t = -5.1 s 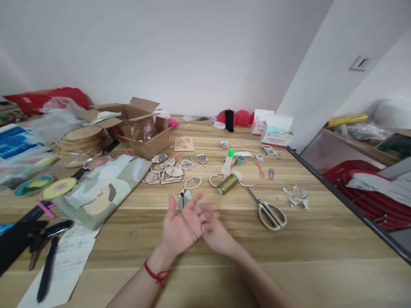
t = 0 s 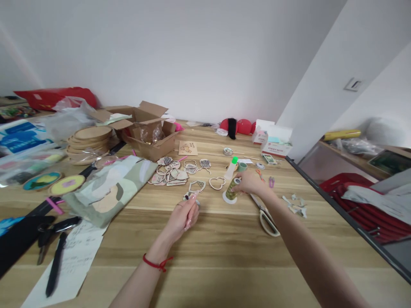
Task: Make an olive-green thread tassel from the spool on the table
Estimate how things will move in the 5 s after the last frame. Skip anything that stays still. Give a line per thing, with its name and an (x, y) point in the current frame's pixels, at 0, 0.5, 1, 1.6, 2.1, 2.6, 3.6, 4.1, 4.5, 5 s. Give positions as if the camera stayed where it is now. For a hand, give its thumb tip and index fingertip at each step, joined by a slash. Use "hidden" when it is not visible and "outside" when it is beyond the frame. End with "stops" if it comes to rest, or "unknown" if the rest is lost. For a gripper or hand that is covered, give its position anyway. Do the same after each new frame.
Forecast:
olive-green thread spool: (232, 191) (232, 202) stops
olive-green thread loops: (180, 206) (181, 205) (185, 215) (192, 226) (200, 233) (199, 232) (199, 205) (212, 201) (237, 183) (217, 167)
left hand: (197, 196)/(189, 220) (194, 193)/(190, 218) (191, 192)/(198, 193) (203, 206)/(211, 221) (206, 204)/(228, 240) (204, 202)/(226, 226) (214, 194)/(218, 203) (235, 181)/(227, 226) (231, 155)/(269, 162) (210, 145)/(225, 134)
right hand: (232, 186)/(234, 183) (236, 179)/(234, 174) (207, 204)/(200, 187) (209, 209)/(207, 211) (201, 208)/(199, 209) (196, 212)/(194, 216) (215, 209)/(210, 216) (227, 185)/(226, 188) unknown

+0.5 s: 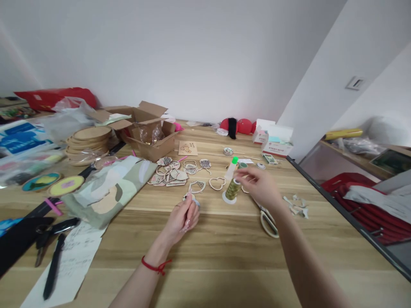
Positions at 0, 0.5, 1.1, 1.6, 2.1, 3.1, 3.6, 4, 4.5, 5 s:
olive-green thread loops: (180, 206) (184, 216) (192, 228) (200, 235) (198, 233) (198, 206) (211, 202) (237, 184) (217, 167) (213, 168)
left hand: (193, 194)/(189, 219) (190, 192)/(197, 193) (203, 207)/(210, 222) (205, 205)/(228, 241) (203, 203)/(225, 227) (214, 194)/(218, 203) (235, 181)/(226, 227) (231, 154)/(270, 162) (210, 145)/(225, 133) (204, 141)/(231, 137)
right hand: (235, 180)/(234, 174) (206, 204)/(199, 187) (209, 210)/(207, 212) (200, 209)/(199, 210) (196, 213)/(194, 217) (215, 210)/(210, 217) (227, 186)/(226, 189) unknown

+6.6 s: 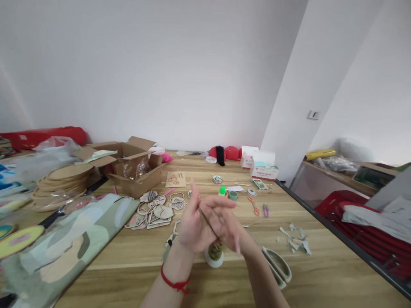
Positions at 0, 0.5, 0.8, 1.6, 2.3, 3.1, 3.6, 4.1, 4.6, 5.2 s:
olive-green thread loops: (208, 222) (192, 204) (191, 203) (203, 207) (217, 227) (217, 228) (182, 199) (199, 218) (207, 221) (201, 224)
left hand: (197, 185)/(233, 209) (181, 178)/(208, 187) (182, 177)/(202, 185) (203, 181)/(223, 203) (211, 195)/(235, 263) (216, 192)/(224, 233) (171, 177)/(187, 178) (203, 189)/(211, 230) (237, 257)/(227, 278) (198, 189)/(220, 224)

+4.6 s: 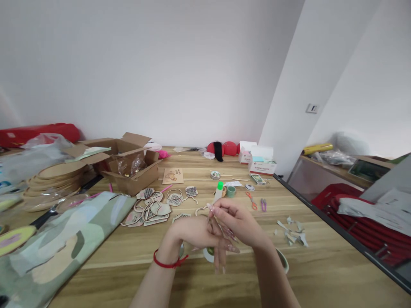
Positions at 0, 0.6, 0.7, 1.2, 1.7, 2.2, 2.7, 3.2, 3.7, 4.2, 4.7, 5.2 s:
olive-green thread loops: (204, 217) (198, 221) (193, 210) (180, 198) (202, 209) (222, 227) (188, 200) (184, 197) (200, 206) (211, 218) (214, 229) (197, 218)
left hand: (235, 253)/(224, 274) (194, 185)/(216, 221) (184, 177)/(207, 182) (198, 183)/(209, 196) (239, 246)/(222, 244) unknown
right hand: (211, 208)/(211, 219) (206, 201)/(205, 206) (203, 206)/(203, 211) (206, 231)/(209, 237) (219, 214)/(221, 225) (211, 206)/(216, 214) (209, 201)/(211, 200) (206, 229)/(208, 237) (221, 216)/(222, 220) (219, 210)/(223, 218) (215, 210)/(222, 215) (216, 202)/(222, 211)

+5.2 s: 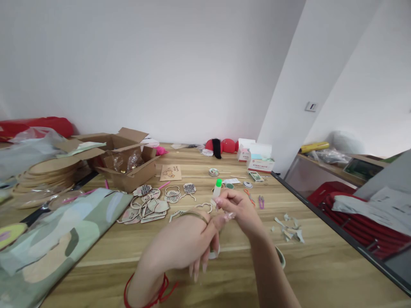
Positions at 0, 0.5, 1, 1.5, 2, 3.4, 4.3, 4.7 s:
olive-green thread loops: (195, 216) (194, 199) (186, 197) (179, 194) (182, 195) (186, 196) stops
left hand: (230, 220)/(218, 259) (220, 184)/(240, 189) (223, 190)/(227, 189) (215, 187)/(215, 186) (220, 188)/(221, 183) (223, 187)/(229, 188) stops
right hand: (215, 199)/(221, 208) (204, 206)/(210, 215) (207, 204)/(214, 212) (207, 218)/(215, 227) (212, 224)/(220, 233) (231, 196)/(223, 189) (233, 194)/(222, 187) (233, 193)/(222, 189)

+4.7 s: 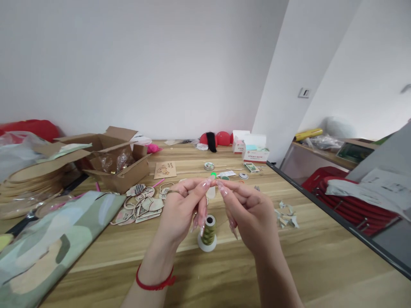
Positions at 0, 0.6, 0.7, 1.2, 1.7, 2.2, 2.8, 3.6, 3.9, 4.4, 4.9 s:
olive-green thread loops: (175, 192) (174, 193) (174, 193) (174, 199) (166, 195) (196, 216) (202, 236) (182, 209) (186, 220) (205, 236) (152, 210)
left hand: (212, 181)/(219, 183) (212, 181)/(220, 184) (212, 182)/(220, 185) (168, 165)/(189, 161) (151, 163)/(180, 158) (222, 232)/(227, 275) (196, 187)/(232, 248) (182, 175)/(211, 219) (215, 233)/(221, 265) (243, 279)/(231, 307) (148, 177)/(194, 179)
right hand: (221, 188)/(211, 184) (221, 188)/(212, 186) (220, 189)/(212, 187) (214, 205)/(208, 207) (217, 234)/(220, 247) (227, 205)/(222, 219) unknown

